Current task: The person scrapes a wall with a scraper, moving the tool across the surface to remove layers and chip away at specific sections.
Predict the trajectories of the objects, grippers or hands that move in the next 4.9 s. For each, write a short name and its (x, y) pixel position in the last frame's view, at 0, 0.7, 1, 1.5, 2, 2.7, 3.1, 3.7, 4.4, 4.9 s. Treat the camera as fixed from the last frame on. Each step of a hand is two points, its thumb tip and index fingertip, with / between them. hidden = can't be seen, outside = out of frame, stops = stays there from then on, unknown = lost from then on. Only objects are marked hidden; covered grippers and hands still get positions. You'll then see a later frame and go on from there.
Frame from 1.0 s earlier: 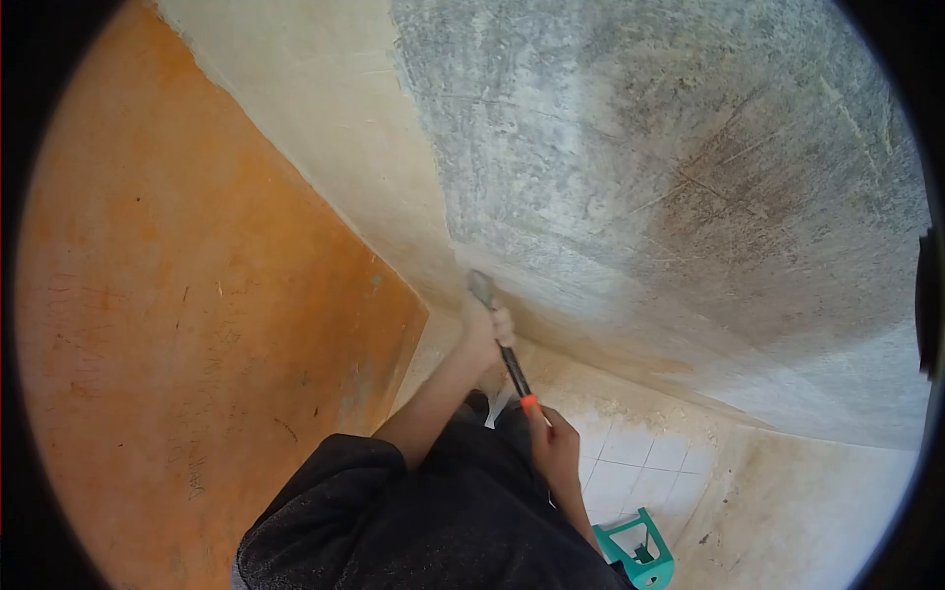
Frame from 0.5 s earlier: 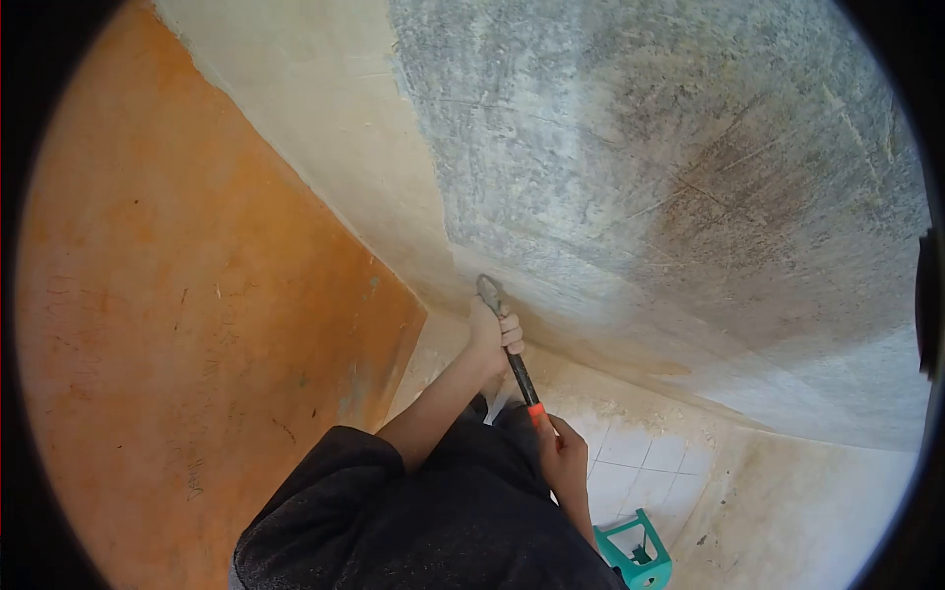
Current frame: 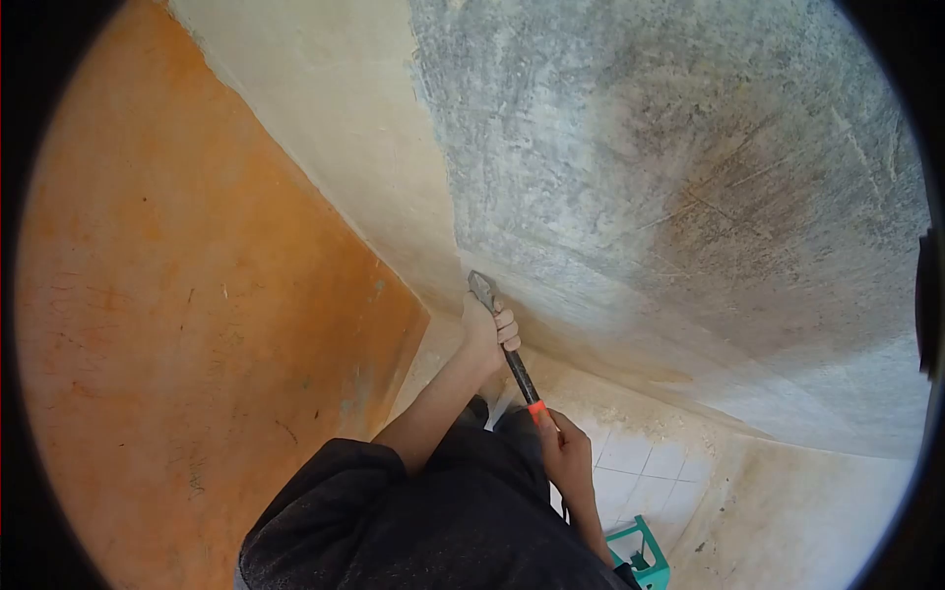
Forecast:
long black and orange scraper: (514, 361) (490, 351) (495, 355) (515, 367) (524, 371) (699, 439) (717, 448) (724, 436) (710, 429) (721, 435)
left hand: (482, 291)/(496, 306) (464, 284)/(477, 299) (466, 284)/(481, 300) (489, 293)/(501, 311) (500, 301)/(514, 317) (690, 397)/(695, 390) (706, 402)/(720, 410) (707, 395)/(722, 404) (690, 387)/(703, 394) (705, 392)/(718, 401)
right hand: (546, 417)/(542, 415) (524, 409)/(523, 399) (530, 418)/(530, 407) (547, 425)/(541, 415) (544, 430)/(541, 442) (709, 470)/(692, 482) (722, 480)/(707, 492) (731, 462)/(724, 476) (723, 457)/(713, 473) (734, 463)/(724, 477)

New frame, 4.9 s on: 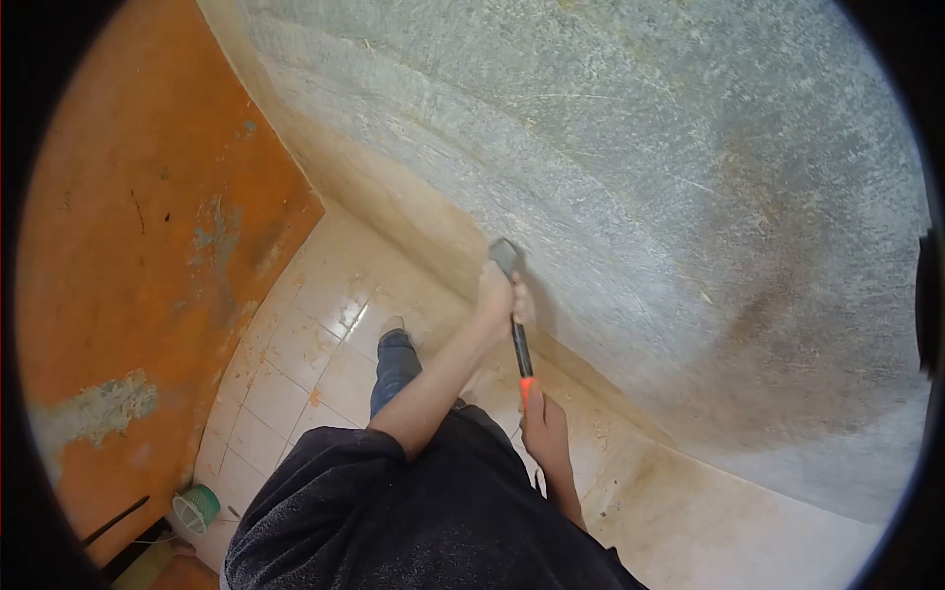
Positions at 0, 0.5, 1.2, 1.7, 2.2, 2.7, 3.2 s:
long black and orange scraper: (518, 335) (524, 349) (508, 354) (513, 350) (521, 358) (517, 349) (516, 351)
left hand: (499, 264)/(516, 279) (512, 274)/(528, 288) (506, 271)/(522, 297) (503, 271)/(521, 294) (512, 276)/(532, 304) (503, 271)/(521, 293) (499, 268)/(514, 286)
right hand: (536, 388)/(525, 411) (532, 403)/(515, 425) (507, 405)/(489, 427) (516, 400)/(500, 425) (523, 409)/(505, 435) (526, 396)/(509, 425) (522, 401)/(505, 427)

